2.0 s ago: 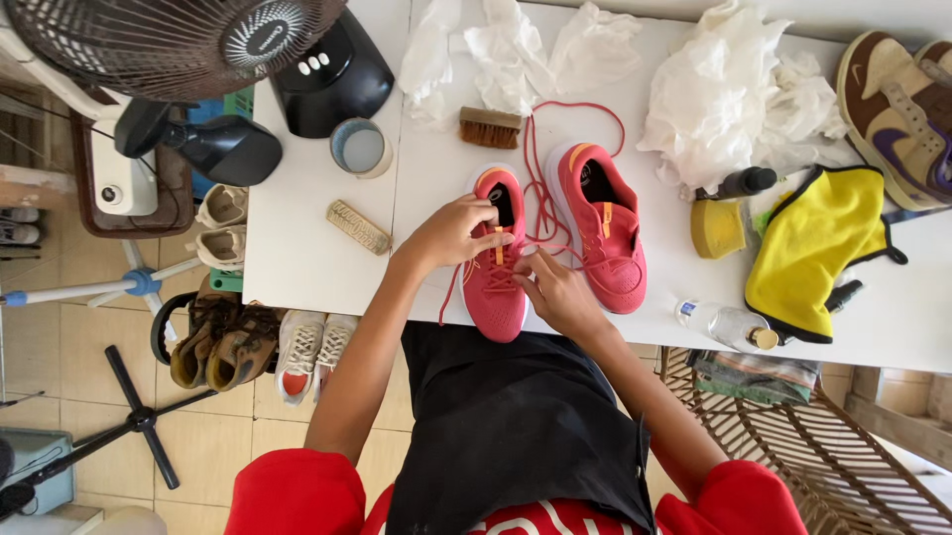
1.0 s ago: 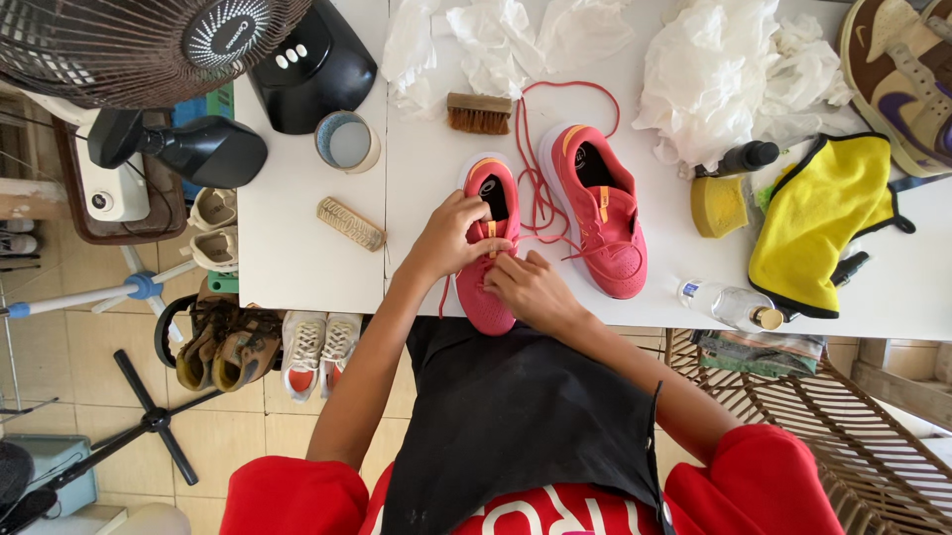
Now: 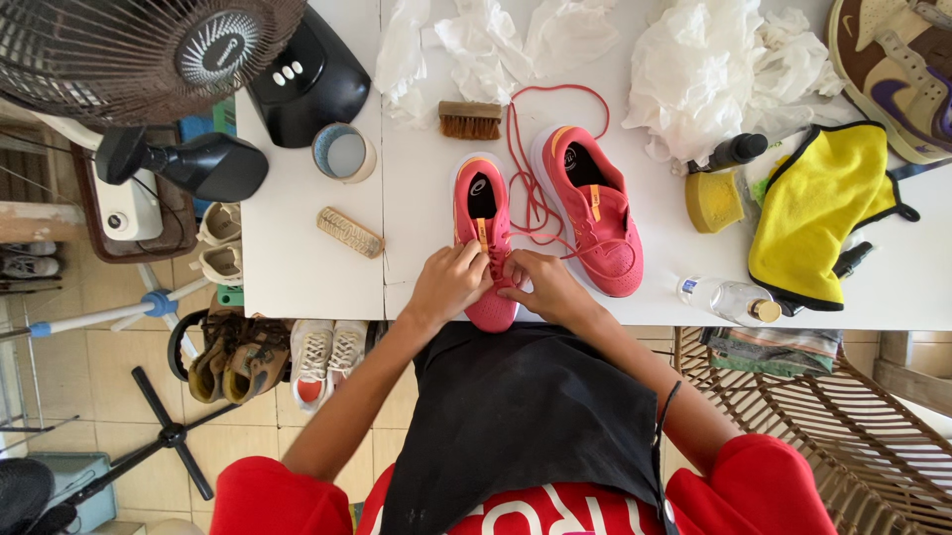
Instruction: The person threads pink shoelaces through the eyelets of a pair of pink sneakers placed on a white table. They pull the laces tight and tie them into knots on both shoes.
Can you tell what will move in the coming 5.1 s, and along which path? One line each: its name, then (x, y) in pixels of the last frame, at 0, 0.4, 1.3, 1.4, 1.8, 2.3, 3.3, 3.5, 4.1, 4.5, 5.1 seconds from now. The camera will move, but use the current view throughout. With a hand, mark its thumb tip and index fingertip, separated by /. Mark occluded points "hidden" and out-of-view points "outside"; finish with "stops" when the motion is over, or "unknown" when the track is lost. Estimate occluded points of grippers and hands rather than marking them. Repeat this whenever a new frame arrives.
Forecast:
pink shoelace: (494, 265) (490, 261) (489, 252) (495, 259) (492, 261) (489, 262) (498, 351) (497, 357) (503, 385) (502, 397) (500, 405)
left hand: (488, 265)/(480, 268) (480, 271)/(473, 271) (491, 222)/(481, 215) (501, 225)/(476, 228) (512, 195)/(478, 234) (447, 242)/(450, 253) (501, 245)/(468, 215) (509, 253)/(480, 213) (529, 268)/(502, 227) (526, 281)/(506, 242) (528, 268)/(501, 230)
right hand: (501, 294)/(504, 274) (502, 294)/(506, 257) (500, 248)/(506, 244) (508, 257)/(513, 252) (511, 260)/(507, 251) (513, 240)/(519, 238) (552, 211)/(595, 152) (593, 159)/(601, 152) (595, 168)/(606, 162) (600, 177)/(619, 173) (596, 170)/(615, 166)

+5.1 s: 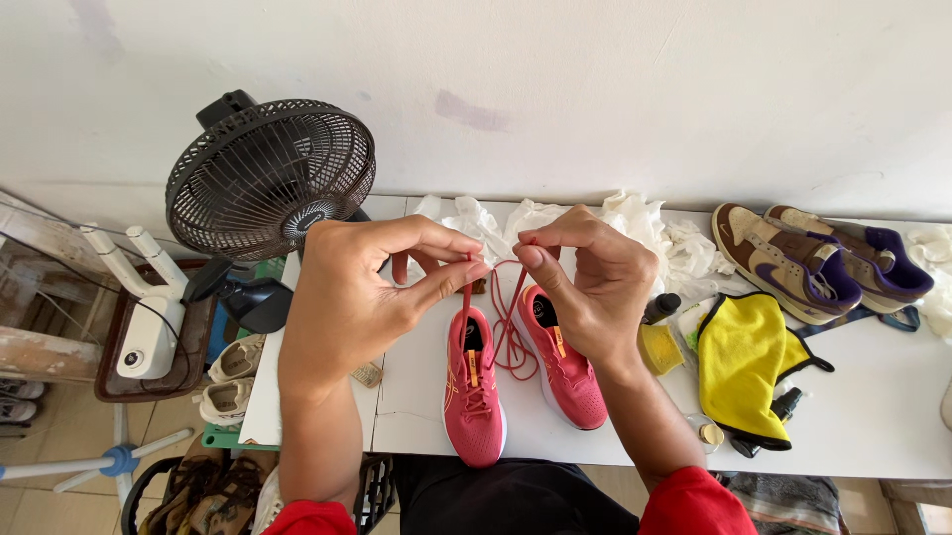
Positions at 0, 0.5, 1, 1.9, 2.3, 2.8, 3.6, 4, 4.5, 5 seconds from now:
pink sneaker: (473, 388) (473, 388) (473, 380) (473, 376) (473, 373) stops
pink shoelace: (474, 369) (470, 374) (475, 382) (469, 384) (468, 380) (475, 379) (471, 379) (474, 380) (448, 378) (483, 382)
left hand: (487, 271)/(476, 256) (405, 436)/(395, 443) (474, 369)/(455, 355) (452, 354)/(455, 355) (398, 432)/(416, 441) (452, 358)/(453, 369) (459, 356)/(458, 356) (437, 362)/(439, 367) (450, 377)/(452, 385) (484, 391)/(480, 386)
right hand: (522, 246)/(530, 244) (511, 296)/(509, 286) (475, 358)/(481, 357) (471, 374)/(474, 359) (476, 385)/(473, 359) (498, 366)/(492, 361) (471, 333)/(470, 340) (476, 344)/(483, 356) (457, 366)/(460, 364) (499, 385)/(497, 389)

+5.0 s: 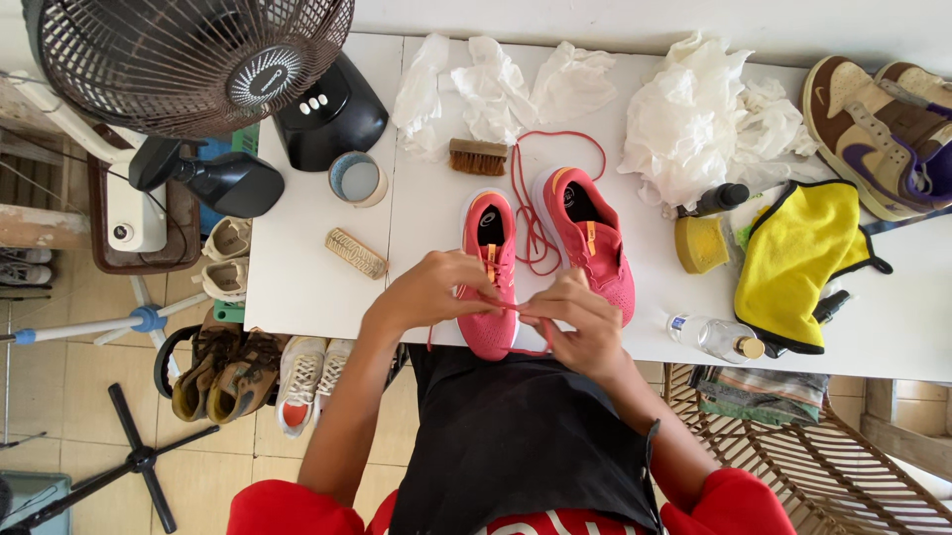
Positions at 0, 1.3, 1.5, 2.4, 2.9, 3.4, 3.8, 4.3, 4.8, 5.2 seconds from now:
pink shoelace: (501, 303) (491, 280) (490, 282) (493, 282) (503, 271) (491, 286) stops
left hand: (501, 309)/(497, 304) (496, 257)/(494, 254) (490, 260)/(487, 257) (499, 250)/(501, 252) (496, 240)/(495, 248) (503, 244)/(481, 257) (461, 280)/(468, 258) (469, 279)/(472, 252) (488, 255)/(489, 246) (498, 258)/(498, 259)
right hand: (521, 312)/(519, 315) (516, 246)/(505, 235) (521, 230)/(501, 241) (515, 262)/(516, 244) (572, 261)/(568, 261) (500, 260)/(511, 265) (527, 275)/(530, 252) (513, 259)/(514, 261) (516, 260)/(514, 252) (514, 262)/(521, 252)

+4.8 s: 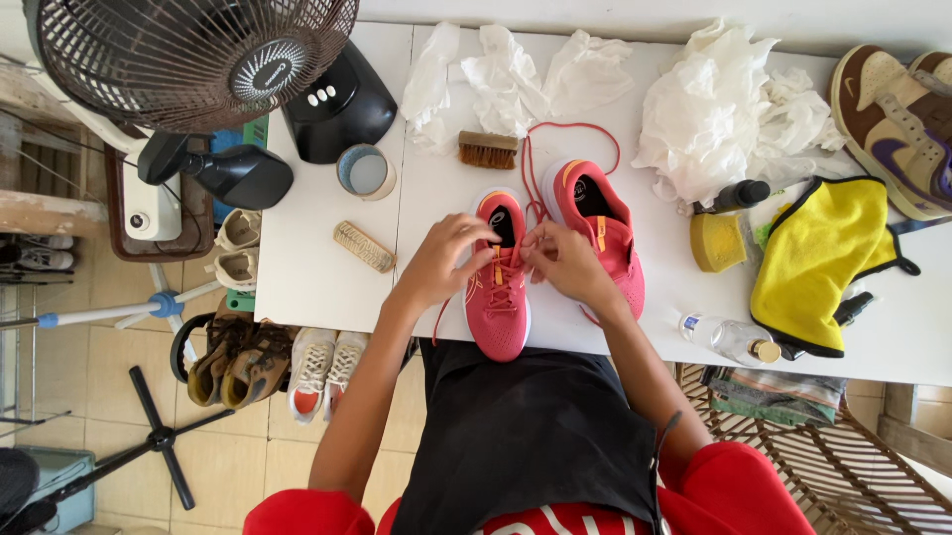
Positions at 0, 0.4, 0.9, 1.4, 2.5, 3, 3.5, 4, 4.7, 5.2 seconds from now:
pink shoelace: (501, 285) (503, 282) (505, 278) (502, 278) (498, 275) (508, 308) (515, 323) (503, 298) (496, 299) (497, 289)
left hand: (497, 251)/(499, 241) (509, 253)/(508, 253) (517, 244)/(521, 244) (511, 248)/(518, 240) (439, 276)/(435, 291) (479, 224)/(463, 221) (530, 213)/(526, 192) (512, 255)/(514, 228) (513, 262)/(486, 265) (483, 259)/(477, 261)
right hand: (527, 255)/(524, 247) (524, 257)/(531, 247) (541, 263)/(542, 254) (542, 266)/(542, 259) (539, 270)/(536, 265) (590, 245)/(550, 247) (577, 177)/(582, 160) (533, 301)/(529, 283) (519, 285)/(522, 284) (493, 254)/(502, 262)

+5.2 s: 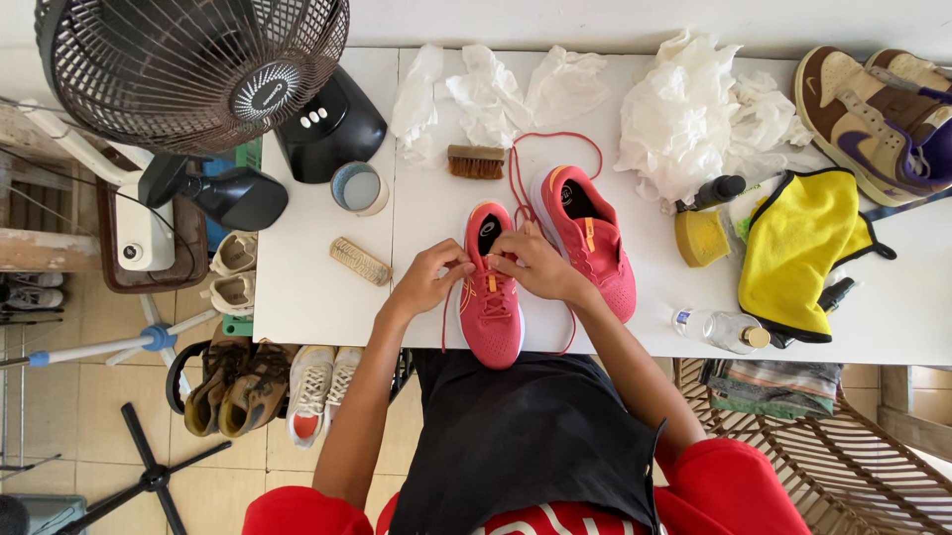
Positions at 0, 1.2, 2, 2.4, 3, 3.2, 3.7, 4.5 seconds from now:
pink shoelace: (492, 294) (494, 285) (509, 300) (514, 310) (521, 315) (522, 317) (525, 321) (511, 284)
left hand: (477, 267)/(471, 269) (355, 283)/(374, 299) (513, 212)/(494, 187) (513, 195)/(495, 179) (519, 199)/(510, 167) (526, 205)/(517, 171) (536, 236)/(528, 217) (545, 249)/(541, 219)
right hand: (486, 260)/(495, 268) (540, 291)/(525, 283) (550, 190)/(552, 182) (572, 163)/(578, 154) (567, 154)/(577, 148) (567, 154)/(578, 153) (574, 174)/(573, 168) (552, 226)/(552, 207)

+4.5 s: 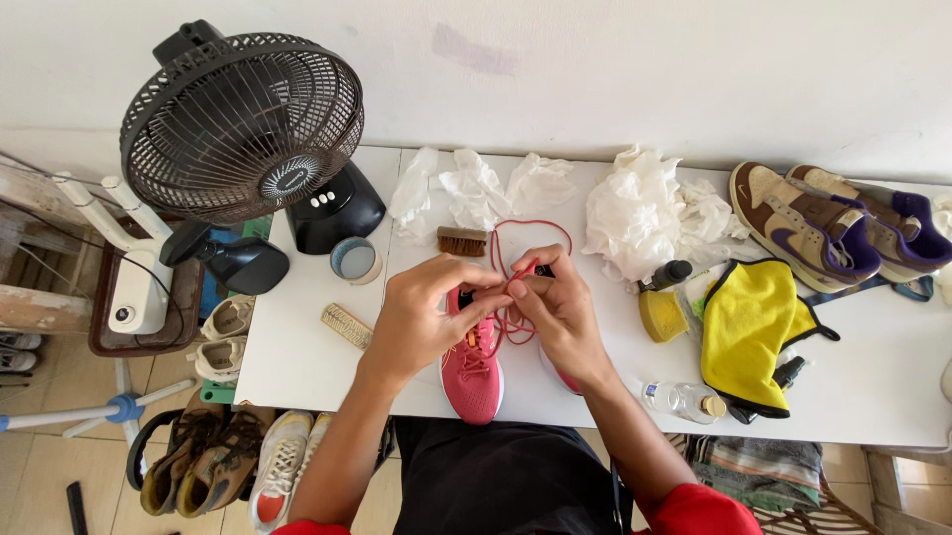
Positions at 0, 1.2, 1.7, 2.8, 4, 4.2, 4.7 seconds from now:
left hand: (508, 300)/(504, 275) (435, 307)/(436, 309) (459, 338)/(457, 329) (373, 341)/(371, 338) (445, 328)/(448, 318) (426, 330)/(426, 330) (416, 309)/(423, 307)
right hand: (517, 285)/(517, 270) (528, 304)/(509, 302) (468, 329)/(463, 307) (551, 295)/(542, 323) (487, 326)/(490, 324) (495, 325)/(494, 323) (504, 301)/(504, 317)

